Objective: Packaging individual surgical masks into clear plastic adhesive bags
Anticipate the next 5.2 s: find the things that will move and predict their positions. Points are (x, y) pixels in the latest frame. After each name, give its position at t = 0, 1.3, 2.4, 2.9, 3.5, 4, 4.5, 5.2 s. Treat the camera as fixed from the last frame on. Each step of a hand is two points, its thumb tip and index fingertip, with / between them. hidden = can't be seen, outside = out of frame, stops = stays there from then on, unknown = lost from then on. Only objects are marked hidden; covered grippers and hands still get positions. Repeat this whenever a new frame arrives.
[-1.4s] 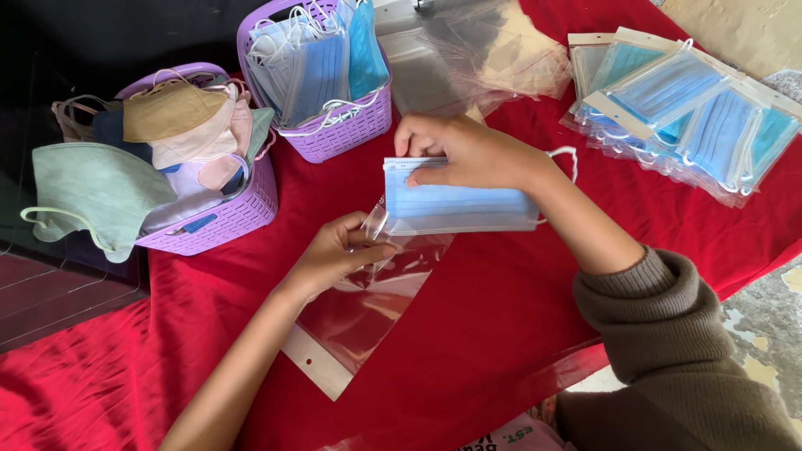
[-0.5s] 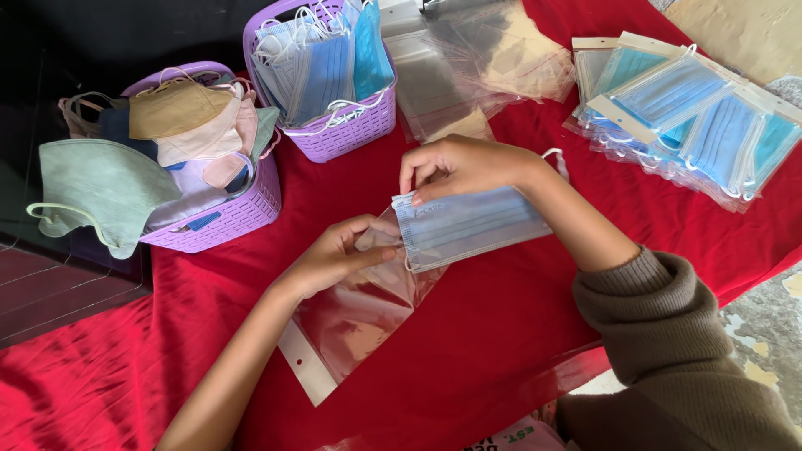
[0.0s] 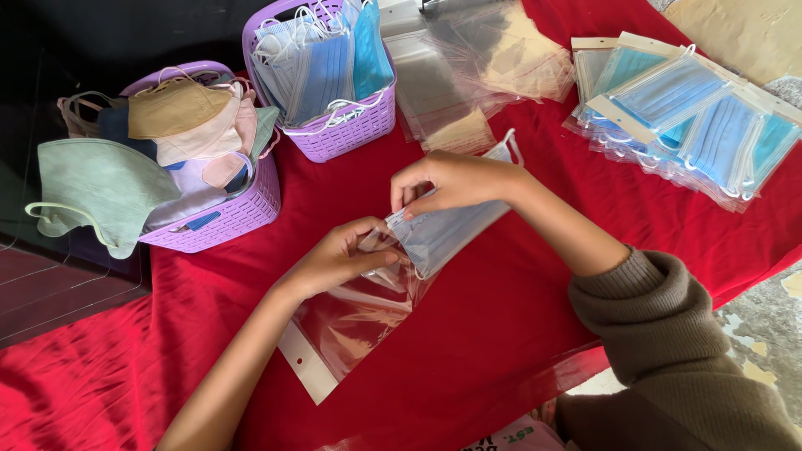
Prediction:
blue surgical mask: (456, 213) (413, 189) (386, 236) (382, 260) (395, 222) (399, 213) (387, 175) (744, 117)
clear plastic bag with white header: (355, 309) (358, 288) (379, 263) (378, 273) (392, 235) (397, 226) (389, 189) (733, 121)
left hand: (396, 257)/(403, 237) (364, 218)/(370, 212) (369, 204)/(378, 195) (360, 197)/(367, 189) (366, 232)/(369, 219) (365, 230)/(368, 216) (361, 204)/(356, 199) (367, 214)/(373, 194)
right hand: (404, 221)/(395, 215) (422, 151)/(417, 128) (388, 178)/(382, 158) (379, 197)/(374, 189) (420, 165)/(424, 148) (417, 160)/(432, 120) (417, 176)/(434, 98) (748, 136)/outside

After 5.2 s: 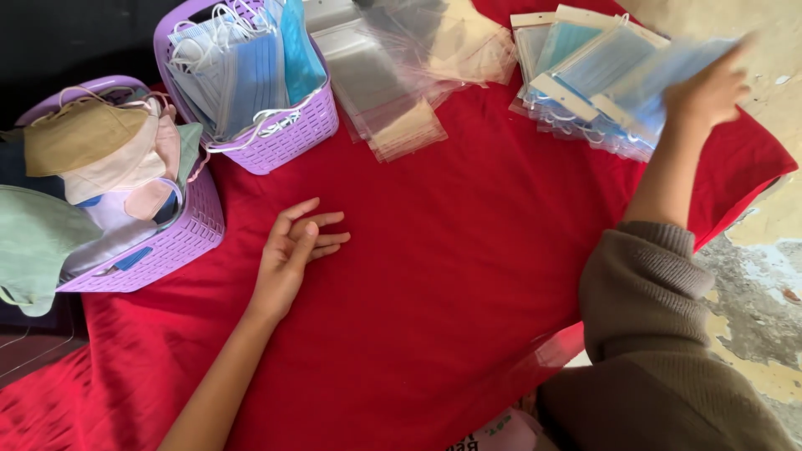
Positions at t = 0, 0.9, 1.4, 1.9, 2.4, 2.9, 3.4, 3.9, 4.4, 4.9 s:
blue surgical mask: (677, 83) (664, 95) stops
blue surgical mask: (253, 83) (253, 83) (243, 79) outside (392, 258) (385, 290) stops
clear plastic bag with white header: hidden hidden hidden hidden hidden (389, 96) (333, 280) (317, 279) (308, 310) (323, 337)
left hand: (312, 227)/(318, 203) (224, 94)/(225, 92) (225, 104)/(188, 74) outside (346, 225)/(345, 221) (331, 282)/(305, 241) (342, 304)/(354, 311) (295, 245)/(325, 249) (209, 248)/(329, 281) (296, 281)/(336, 279)
right hand: (682, 100)/(759, 36) (417, 169)/(423, 167) (415, 169)/(424, 166) (407, 141)/(398, 131) (413, 141)/(417, 132) (411, 97)/(409, 97) (363, 205)/(364, 224) (346, 223)/(318, 190) (331, 236)/(315, 224) (312, 252)/(281, 238)

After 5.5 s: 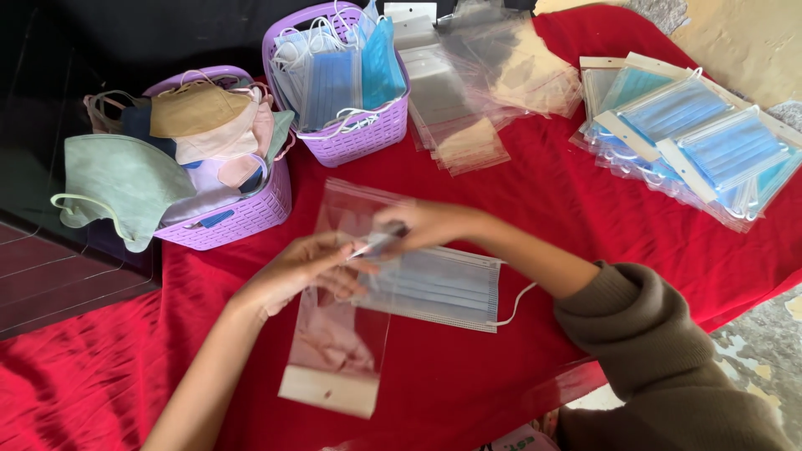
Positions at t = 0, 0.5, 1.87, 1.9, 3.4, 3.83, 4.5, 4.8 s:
blue surgical mask: (429, 283) (437, 270) (492, 187) (489, 186) (472, 212) (468, 210) (463, 210) (461, 208)
clear plastic bag with white header: (345, 301) (347, 299) (382, 295) (383, 295) (370, 299) (364, 306) stops
left hand: (352, 246)/(369, 250) (349, 241)/(364, 246) (398, 239)/(412, 241) (398, 241)/(413, 242) (392, 237)/(410, 239) (388, 231)/(404, 235) (395, 235)/(406, 215) (400, 234)/(412, 205)
right hand: (384, 261)/(377, 245) (387, 247)/(390, 234) (435, 170)/(432, 157) (432, 172)/(429, 159) (412, 198)/(412, 191) (403, 199)/(400, 181) (405, 212)/(399, 207) (400, 199)/(398, 193)

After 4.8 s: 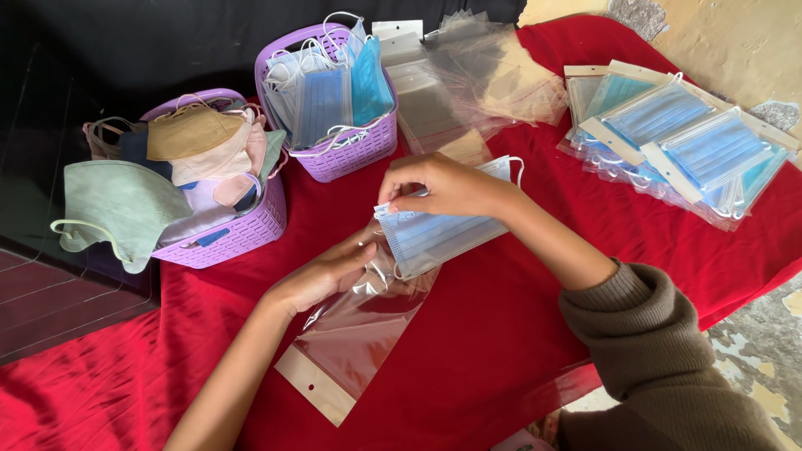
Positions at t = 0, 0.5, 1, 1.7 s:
blue surgical mask: (449, 220) (448, 216) (438, 217) (424, 210)
left hand: (391, 247)/(403, 218) (379, 248)/(390, 222) (382, 249)/(392, 236) (374, 250)/(384, 231)
right hand: (390, 213)/(387, 208) (392, 221)/(392, 221) (376, 227)/(359, 212) (424, 164)/(433, 156)

